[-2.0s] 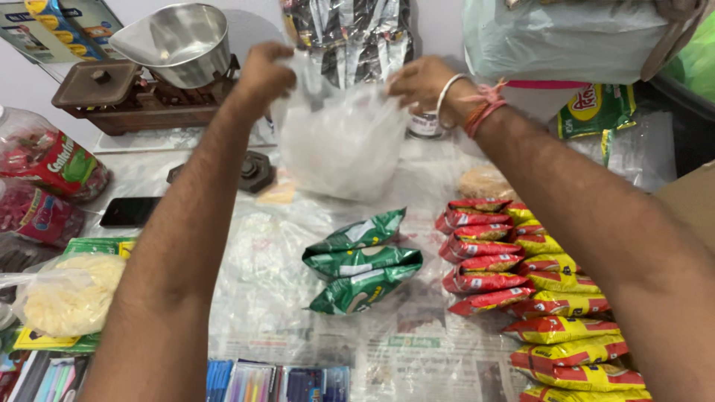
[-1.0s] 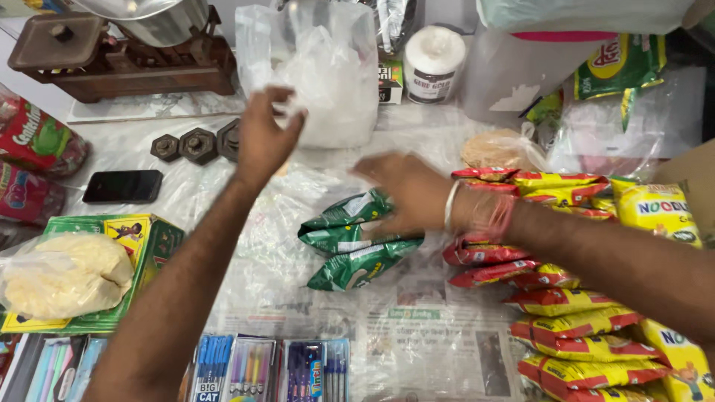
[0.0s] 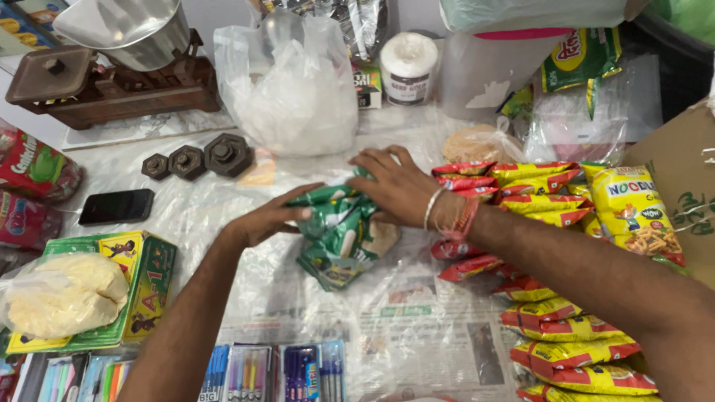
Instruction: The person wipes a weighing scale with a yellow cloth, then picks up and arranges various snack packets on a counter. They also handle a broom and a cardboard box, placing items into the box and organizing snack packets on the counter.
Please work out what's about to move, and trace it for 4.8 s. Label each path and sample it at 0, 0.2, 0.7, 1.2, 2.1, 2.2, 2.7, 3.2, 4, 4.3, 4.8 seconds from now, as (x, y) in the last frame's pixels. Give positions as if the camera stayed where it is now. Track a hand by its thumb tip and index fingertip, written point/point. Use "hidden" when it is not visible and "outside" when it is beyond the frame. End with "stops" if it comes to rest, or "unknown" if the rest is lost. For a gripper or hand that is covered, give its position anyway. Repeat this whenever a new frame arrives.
bunch of green snack packets: (341, 234) (339, 230) (344, 220) (396, 119) (407, 111) (408, 111) (405, 110) (406, 108) (398, 107) (417, 100) (415, 101)
left hand: (308, 213)/(321, 188) (307, 235)/(318, 189) (316, 223)/(332, 180) (367, 115)/(388, 75) (414, 157)/(362, 118) (412, 160)/(359, 117) (401, 155)/(362, 99) (395, 150)/(369, 94) (399, 137)/(366, 73) (396, 119)/(383, 65) (400, 138)/(398, 120)
right hand: (379, 219)/(350, 182) (378, 233)/(348, 203) (375, 221)/(362, 190) (426, 124)/(433, 94) (443, 113)/(449, 63) (441, 120)/(447, 63) (437, 130)/(425, 58) (437, 126)/(431, 79) (427, 121)/(415, 81) (401, 150)/(389, 134) (432, 141)/(429, 125)

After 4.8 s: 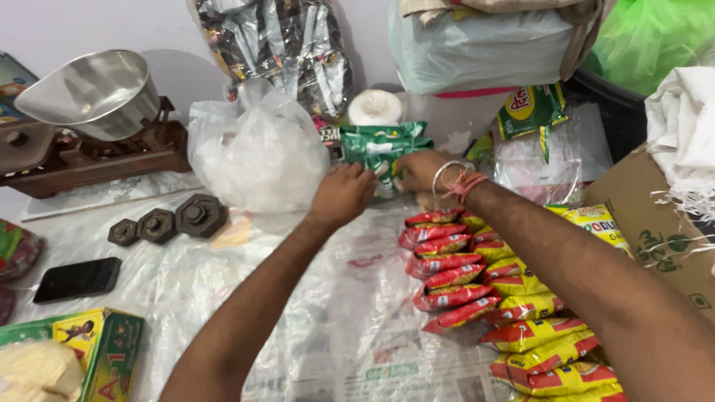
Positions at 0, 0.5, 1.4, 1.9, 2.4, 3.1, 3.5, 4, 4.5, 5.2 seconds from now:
left hand: (372, 187)/(369, 170) (373, 212)/(375, 174) outside outside outside outside outside outside outside outside
right hand: (402, 188)/(399, 173) (426, 225)/(418, 202) outside outside outside outside outside outside outside outside

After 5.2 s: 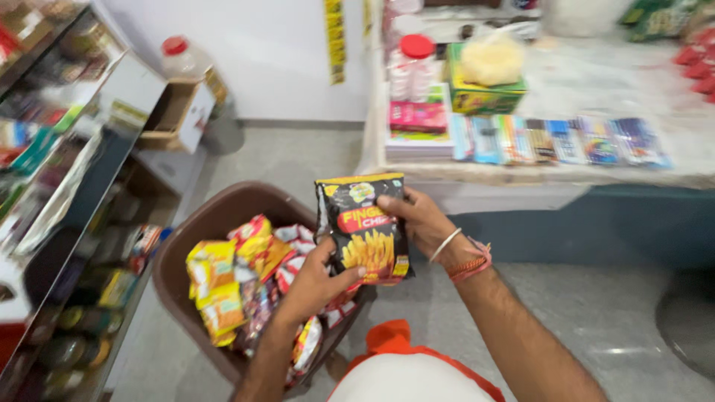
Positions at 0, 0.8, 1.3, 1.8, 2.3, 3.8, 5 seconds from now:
bunch of black finger chips packets: (364, 230) (632, 276) (676, 256) (690, 243) (653, 228) (597, 272) outside
left hand: (362, 271)/(357, 243) (634, 267)/(620, 222) outside (670, 199)/(661, 140) (634, 218)/(625, 148) (611, 253)/(613, 223) (633, 167)/(636, 175)
right hand: (385, 195)/(371, 194) outside/(694, 232) (655, 282)/(668, 231) (669, 288)/outside (669, 268)/(692, 218) (704, 248)/(643, 219) outside/(714, 218)

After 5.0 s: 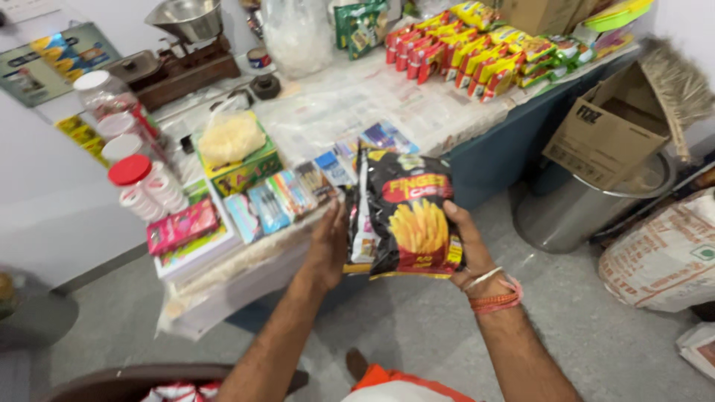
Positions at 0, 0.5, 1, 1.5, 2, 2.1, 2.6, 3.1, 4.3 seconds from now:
bunch of black finger chips packets: (407, 213) (409, 153) (434, 82) (435, 75) (440, 55) (433, 51) (388, 45) (392, 32) (377, 14)
left hand: (334, 199)/(360, 192) (370, 142)/(386, 143) (422, 61)/(416, 65) (410, 46)/(418, 63) (430, 36)/(427, 37) (425, 32)/(420, 32) (388, 23)/(382, 25) (401, 55)/(373, 24) (373, 30)/outside
right hand: (448, 203)/(415, 204) (437, 143)/(451, 125) (466, 69)/(455, 70) (465, 53)/(454, 61) (459, 37)/(450, 38) (451, 33)/(445, 35) (403, 28)/(404, 36) (411, 39)/(381, 6) (392, 17)/outside

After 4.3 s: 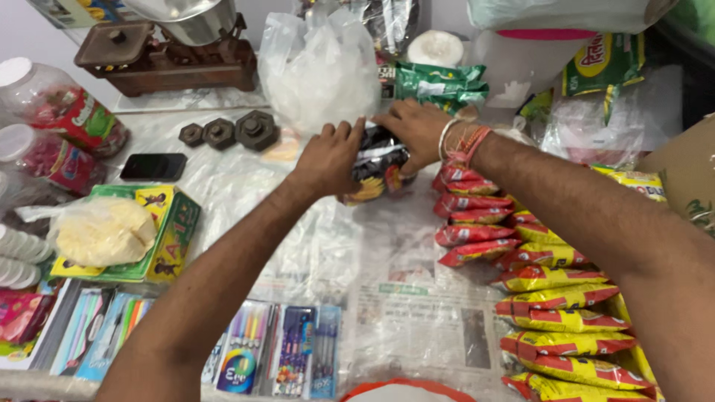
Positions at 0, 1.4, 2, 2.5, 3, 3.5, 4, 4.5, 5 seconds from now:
bunch of green snack packets: (440, 89) (440, 89) (440, 89) (440, 89) (440, 89) (440, 89) (440, 89) (417, 89) (417, 85)
bunch of black finger chips packets: (378, 163) (400, 157) (392, 169) (400, 153) (407, 152) (414, 151) (424, 143) (425, 146) (432, 146)
left hand: (352, 190)/(359, 117) (385, 172)/(401, 105) (379, 185)/(411, 125) (390, 166)/(417, 106) (401, 159)/(417, 101) (410, 159)/(430, 102) (415, 163)/(438, 105) (419, 169)/(438, 110) (430, 164)/(457, 117)
right hand: (408, 175)/(374, 118) (440, 189)/(442, 170) (439, 191)/(441, 171) (438, 192)/(438, 172) (437, 192)/(445, 177) (441, 195)/(442, 177) (441, 182)/(449, 165) (444, 108)/(440, 82) (428, 101)/(427, 88)

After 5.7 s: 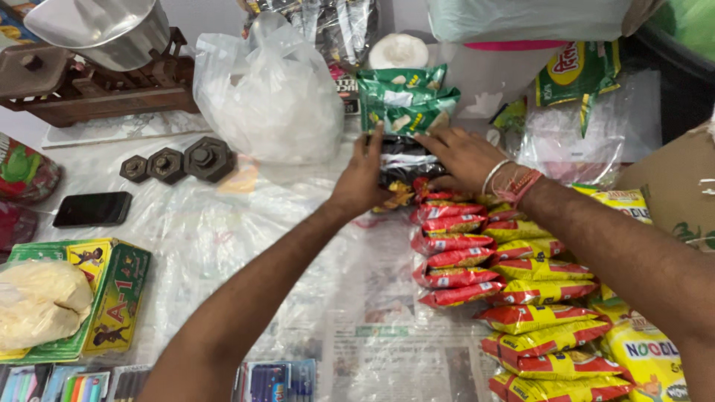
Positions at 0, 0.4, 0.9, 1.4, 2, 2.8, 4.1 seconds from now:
bunch of green snack packets: (407, 103) (407, 103) (407, 103) (407, 103) (411, 112) (311, 220) hidden
left hand: (397, 198)/(381, 120) (387, 180)/(351, 137) (378, 150)/(375, 136) (390, 143)/(369, 122) (406, 156)/(386, 110) (178, 399)/(156, 357) outside
right hand: (434, 188)/(417, 133) (452, 186)/(433, 141) (398, 169)/(400, 134) (402, 154)/(406, 117) (421, 149)/(434, 94) outside/(124, 365) outside

